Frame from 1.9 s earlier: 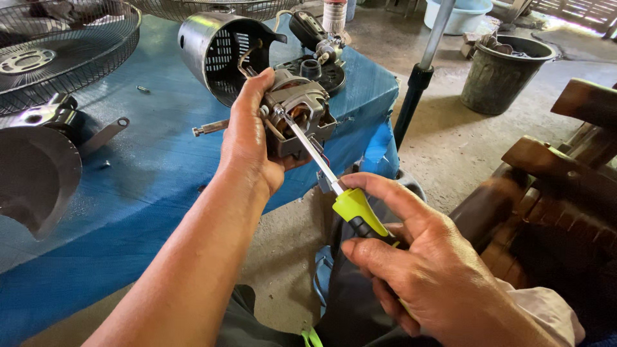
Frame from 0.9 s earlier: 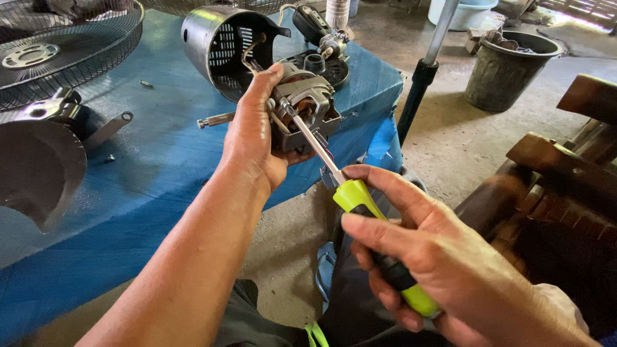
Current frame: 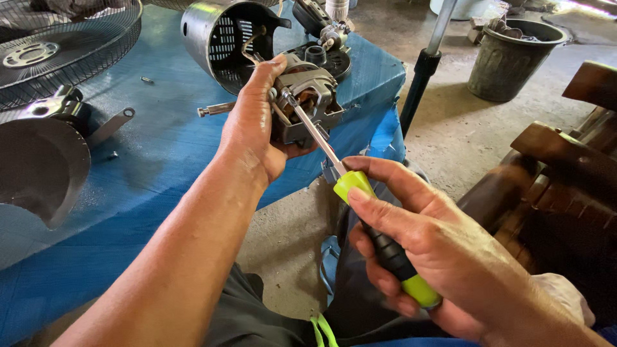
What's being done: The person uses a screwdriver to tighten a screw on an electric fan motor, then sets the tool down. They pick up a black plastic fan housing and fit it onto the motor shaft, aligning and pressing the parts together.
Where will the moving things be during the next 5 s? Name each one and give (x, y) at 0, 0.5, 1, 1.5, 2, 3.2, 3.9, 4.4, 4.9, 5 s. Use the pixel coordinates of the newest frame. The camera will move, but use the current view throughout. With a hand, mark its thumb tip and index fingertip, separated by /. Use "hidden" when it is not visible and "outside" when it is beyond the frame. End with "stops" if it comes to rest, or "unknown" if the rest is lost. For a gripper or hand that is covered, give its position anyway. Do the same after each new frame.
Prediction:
electric fan motor: (304, 104) (301, 102) (298, 102) (297, 102) (297, 101) (300, 102) (274, 86) stops
green and black screwdriver: (357, 192) (354, 197) (397, 177) (393, 173) (398, 170) (399, 164) (402, 178) (386, 177) (376, 169) (373, 172)
left hand: (280, 56)/(298, 68) (275, 55)/(301, 69) (268, 55)/(293, 69) (268, 54)/(294, 70) (272, 50)/(295, 69) (284, 59)/(297, 78) (240, 40)/(282, 55) (235, 46)/(277, 54) stops
right hand: (355, 197)/(351, 174) (353, 219)/(349, 184) (389, 194)/(394, 163) (386, 190)/(391, 162) (386, 191)/(393, 146) (383, 177)/(387, 150) (401, 198)/(407, 193) (391, 201)/(399, 197) (372, 188)/(385, 185) (370, 187)/(381, 187)

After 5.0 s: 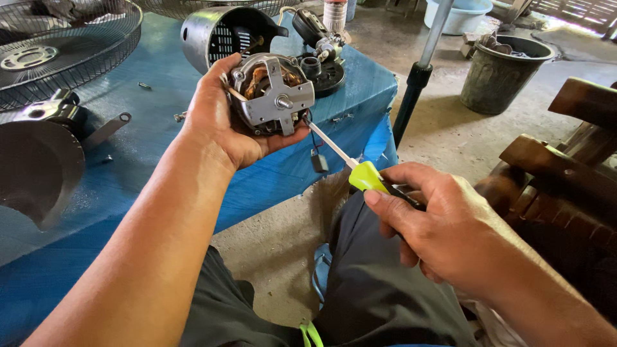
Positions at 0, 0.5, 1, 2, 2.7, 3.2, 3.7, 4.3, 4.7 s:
electric fan motor: (271, 93) (275, 95) (276, 96) (280, 101) stops
green and black screwdriver: (368, 179) (369, 180) (370, 179) (367, 187) (363, 192) stops
left hand: (235, 53)/(277, 62) (238, 52)/(282, 65) (240, 53)/(282, 65) (246, 48)/(279, 70) (248, 55)/(277, 70) stops
right hand: (365, 194)/(376, 194) (365, 191)/(372, 195) (357, 201)/(377, 172) (380, 203)/(379, 191) (363, 213)/(367, 199) (355, 228)/(368, 184) (352, 232)/(362, 179) (365, 220)/(373, 178) (360, 224)/(370, 176)

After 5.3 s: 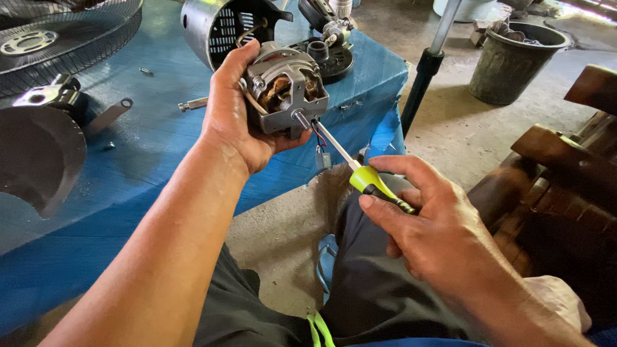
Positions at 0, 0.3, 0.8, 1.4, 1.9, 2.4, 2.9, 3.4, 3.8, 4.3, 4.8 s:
electric fan motor: (285, 91) (283, 90) (281, 90) (277, 90) (278, 87) (276, 85) (267, 80) (271, 82) (278, 86) stops
green and black screwdriver: (368, 181) (367, 179) (364, 180) (367, 176) (377, 191) (355, 199) (337, 192) (330, 187) (331, 187) (325, 192) (323, 195)
left hand: (252, 39)/(288, 59) (248, 41)/(286, 57) (245, 38)/(287, 57) (241, 44)/(282, 58) (240, 36)/(279, 57) (238, 37)/(283, 57) (226, 44)/(269, 42) (228, 41)/(274, 47) (235, 38)/(281, 52) (234, 42)/(282, 51) (238, 42)/(281, 52)
right hand: (360, 202)/(370, 169) (364, 205)/(369, 171) (360, 199)/(367, 174) (365, 197)/(370, 172) (374, 215)/(384, 184) (352, 225)/(358, 189) (337, 219)/(341, 180) (329, 210)/(329, 174) (331, 211)/(332, 171) (323, 215)/(326, 181) (314, 216)/(321, 184)

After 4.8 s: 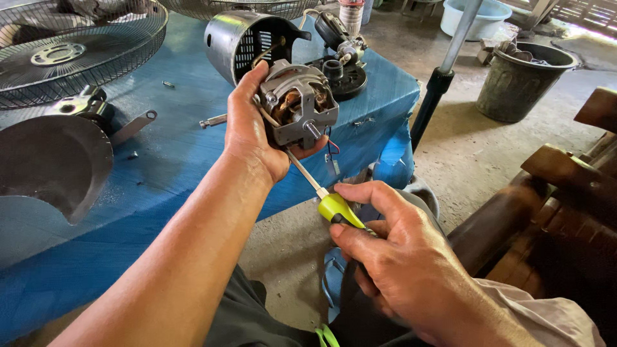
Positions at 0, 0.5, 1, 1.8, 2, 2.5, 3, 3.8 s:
electric fan motor: (296, 103) (294, 105) (282, 103) (279, 103) (277, 105) (275, 107) (276, 112) (291, 113)
green and black screwdriver: (336, 209) (344, 207) (425, 222) (484, 225) (451, 179) (371, 82) (340, 21) (355, 83)
left hand: (260, 62)/(299, 71) (259, 62)/(299, 76) (244, 64)/(284, 70) (239, 67)/(277, 68) (240, 69)/(280, 71) (237, 66)/(284, 71) (233, 67)/(288, 74) (240, 68)/(295, 78)
right hand: (328, 230)/(335, 198) (340, 229)/(346, 193) (417, 256)/(414, 244) (443, 225)/(451, 248) (417, 175)/(411, 178) (334, 85)/(333, 84) (308, 35)/(310, 20) (317, 92)/(313, 89)

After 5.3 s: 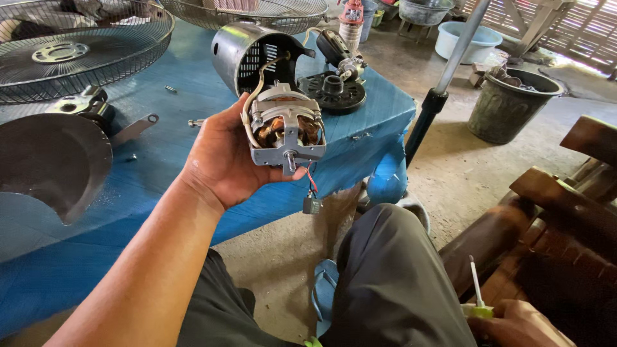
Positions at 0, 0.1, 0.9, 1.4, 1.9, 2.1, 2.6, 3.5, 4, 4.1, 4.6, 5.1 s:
electric fan motor: (286, 128) (286, 128) (285, 127) (284, 126) (286, 126) (286, 126) (283, 128) (279, 125) (276, 121) (274, 120) (288, 110) (294, 112)
green and black screwdriver: (479, 311) (478, 311) (470, 322) (470, 322) hidden hidden hidden hidden hidden hidden hidden hidden
left hand: (246, 89)/(289, 97) (246, 90)/(289, 97) (245, 90)/(289, 96) (244, 89)/(288, 94) (246, 88)/(289, 94) (247, 88)/(289, 96) (240, 91)/(286, 98) (238, 88)/(287, 97) (214, 64)/(279, 78) (214, 55)/(284, 71) (206, 50)/(247, 79) (259, 78)/(253, 89)
right hand: (470, 313)/(491, 324) (466, 311)/(486, 326) (521, 252)/(534, 269) (503, 310)/(507, 294) (480, 311)/(482, 315) (473, 273)/(471, 262) (353, 103)/(368, 79) (293, 109)/(292, 101) (283, 120)/(274, 108) (277, 122)/(272, 105) (291, 121)/(295, 96) (281, 134)/(294, 99)

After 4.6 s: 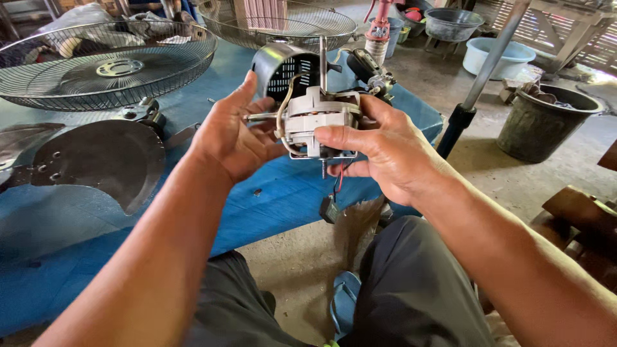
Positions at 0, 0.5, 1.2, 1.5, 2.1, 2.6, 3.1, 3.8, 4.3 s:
electric fan motor: (322, 123) (326, 125) (332, 117) (321, 126) (302, 134) (300, 136) (303, 121) (291, 111) (277, 116)
left hand: (249, 69)/(281, 94) (294, 93)/(287, 103) (264, 105)/(268, 108) (262, 115)/(262, 109) (255, 124)/(261, 108) (258, 121)/(259, 106) (257, 102)/(280, 104) (239, 86)/(298, 95) (224, 85)/(283, 91)
right hand: (325, 133)/(328, 110) (316, 145)/(327, 113) (320, 131)/(337, 104) (310, 142)/(325, 114) (288, 164)/(309, 115) (286, 166)/(313, 125) (286, 150)/(315, 107) (274, 137)/(309, 97) (313, 119)/(335, 80)

